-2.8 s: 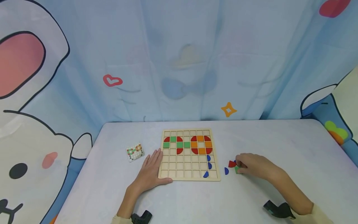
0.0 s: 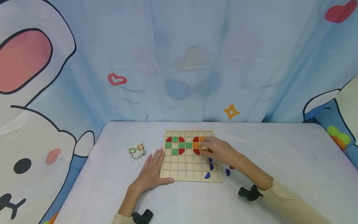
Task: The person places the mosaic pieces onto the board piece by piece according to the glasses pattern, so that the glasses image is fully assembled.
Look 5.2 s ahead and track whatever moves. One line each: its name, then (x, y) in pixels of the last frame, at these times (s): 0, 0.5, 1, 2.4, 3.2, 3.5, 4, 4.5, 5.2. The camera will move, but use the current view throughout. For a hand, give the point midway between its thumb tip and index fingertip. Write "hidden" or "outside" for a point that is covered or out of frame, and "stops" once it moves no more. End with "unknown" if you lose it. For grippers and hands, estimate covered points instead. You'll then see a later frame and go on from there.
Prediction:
red quarter-circle tile: (232, 167) (232, 167) (233, 167) (221, 158) (170, 151) stops
right hand: (209, 151) (238, 164) (242, 168) (229, 160) (179, 153) (178, 153) (180, 153) (183, 150) (225, 155)

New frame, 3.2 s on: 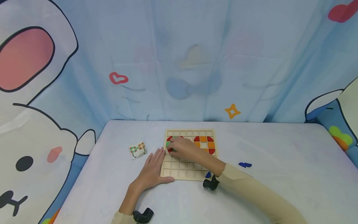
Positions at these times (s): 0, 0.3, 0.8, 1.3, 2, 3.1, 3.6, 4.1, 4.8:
blue semicircle tile: (248, 165) (248, 165) (248, 165) (248, 165) hidden (248, 163) (246, 157) (245, 159) (195, 160)
right hand: (180, 152) (179, 152) (181, 152) (184, 149) (226, 154) (252, 165) (252, 160) (252, 161) (204, 161)

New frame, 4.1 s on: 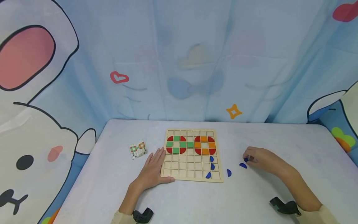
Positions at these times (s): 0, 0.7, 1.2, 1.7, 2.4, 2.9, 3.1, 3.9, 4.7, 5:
blue semicircle tile: (246, 159) (196, 160) (170, 158) stops
right hand: (253, 161) (205, 161) (180, 158) (179, 157) (199, 157) (229, 163) (237, 163) (248, 164) stops

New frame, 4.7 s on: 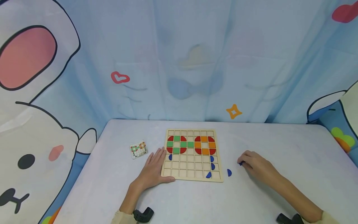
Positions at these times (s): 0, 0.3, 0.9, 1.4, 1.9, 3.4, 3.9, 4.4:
blue semicircle tile: (242, 163) (242, 161) (241, 160) (215, 158) (182, 161) (170, 165) stops
right hand: (248, 163) (248, 162) (247, 161) (223, 160) (191, 163) (188, 165) (224, 167) (233, 169)

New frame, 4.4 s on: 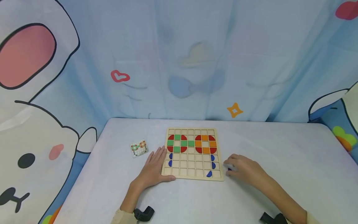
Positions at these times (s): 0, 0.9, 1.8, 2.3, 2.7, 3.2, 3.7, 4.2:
blue semicircle tile: (229, 170) (230, 171) (229, 171) (226, 167) (187, 171) (175, 171) stops
right hand: (233, 168) (237, 173) (235, 172) (231, 169) (196, 171) (183, 171) stops

